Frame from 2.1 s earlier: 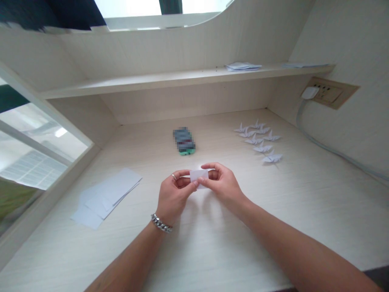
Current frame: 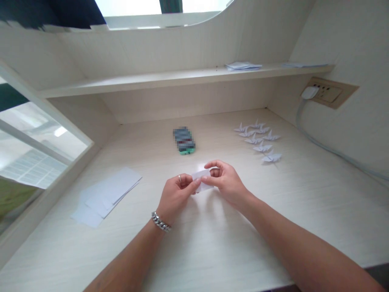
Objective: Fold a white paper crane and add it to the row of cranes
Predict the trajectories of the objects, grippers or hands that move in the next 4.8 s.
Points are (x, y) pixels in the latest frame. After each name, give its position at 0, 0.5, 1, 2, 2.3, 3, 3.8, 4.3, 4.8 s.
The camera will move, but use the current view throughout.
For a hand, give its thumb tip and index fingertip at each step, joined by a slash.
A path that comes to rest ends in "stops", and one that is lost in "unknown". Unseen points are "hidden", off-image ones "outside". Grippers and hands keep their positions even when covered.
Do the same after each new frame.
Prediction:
small folded white paper: (202, 180) (202, 180) (201, 182) (200, 195) (197, 185) (192, 176) (194, 179) stops
left hand: (203, 181)/(197, 187) (192, 173)/(192, 181) (197, 177)/(193, 185) (202, 183)/(200, 186) (198, 176)/(196, 181) (192, 172)/(190, 178) (196, 174)/(194, 179) stops
right hand: (201, 177)/(206, 168) (200, 178)/(206, 169) (199, 182)/(204, 171) (197, 191)/(198, 176) (197, 186)/(198, 173) (191, 181)/(198, 186) (194, 175)/(198, 179) (198, 171)/(207, 179) (197, 172)/(204, 179)

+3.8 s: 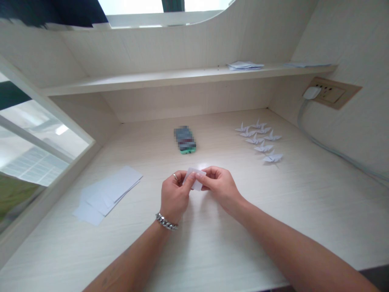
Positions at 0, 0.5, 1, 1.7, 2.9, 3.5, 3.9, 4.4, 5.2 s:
small folded white paper: (195, 178) (195, 179) (196, 179) (193, 179) (195, 178) (204, 178) (198, 185) (195, 180) (193, 181)
left hand: (197, 174)/(195, 178) (196, 174)/(194, 179) (198, 175)/(196, 180) (194, 173)/(191, 174) (197, 174)/(193, 174) (190, 171)/(188, 176) (199, 178)/(198, 180) (194, 173)/(192, 175) (190, 170)/(186, 171)
right hand: (194, 175)/(199, 179) (199, 171)/(208, 179) (198, 171)/(205, 178) (198, 178)/(201, 184) (201, 171)/(202, 175) (208, 168)/(209, 173) (201, 177)/(201, 180) stops

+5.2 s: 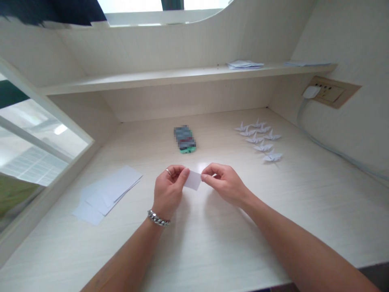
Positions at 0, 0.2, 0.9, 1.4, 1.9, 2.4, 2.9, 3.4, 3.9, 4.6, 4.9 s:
small folded white paper: (193, 180) (193, 181) (195, 182) (196, 185) (197, 188) (196, 186) (205, 178) (197, 174) (199, 181) (203, 173) (201, 177)
left hand: (190, 169)/(186, 171) (191, 170)/(188, 172) (198, 177)/(195, 178) (191, 175)/(190, 176) (200, 179)/(198, 183) (197, 176)/(195, 180) (191, 178)/(192, 174) (197, 176)/(195, 176) (197, 177)/(195, 178) (196, 178)/(194, 170) (199, 179)/(197, 171)
right hand: (203, 176)/(202, 180) (204, 174)/(199, 172) (200, 178)/(198, 178) (203, 178)/(200, 180) (203, 180)/(201, 185) (202, 178)/(201, 181) (206, 172)/(208, 175) (202, 172)/(203, 177) (198, 181)/(200, 185) (201, 174)/(203, 178) (199, 179)/(202, 184)

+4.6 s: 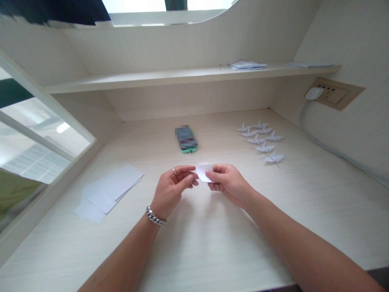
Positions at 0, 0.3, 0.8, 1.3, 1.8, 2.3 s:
small folded white paper: (205, 173) (203, 177) (201, 180) (199, 181) stops
left hand: (198, 177)/(196, 170) (202, 178)/(199, 170) (200, 178)/(195, 179) (200, 177)/(196, 177) (196, 174)/(197, 174) (196, 174)/(197, 172)
right hand: (203, 173)/(205, 178) (201, 178)/(204, 183) (200, 184)/(196, 181) (198, 178)/(198, 179) (201, 178)/(195, 172) (201, 179)/(194, 174)

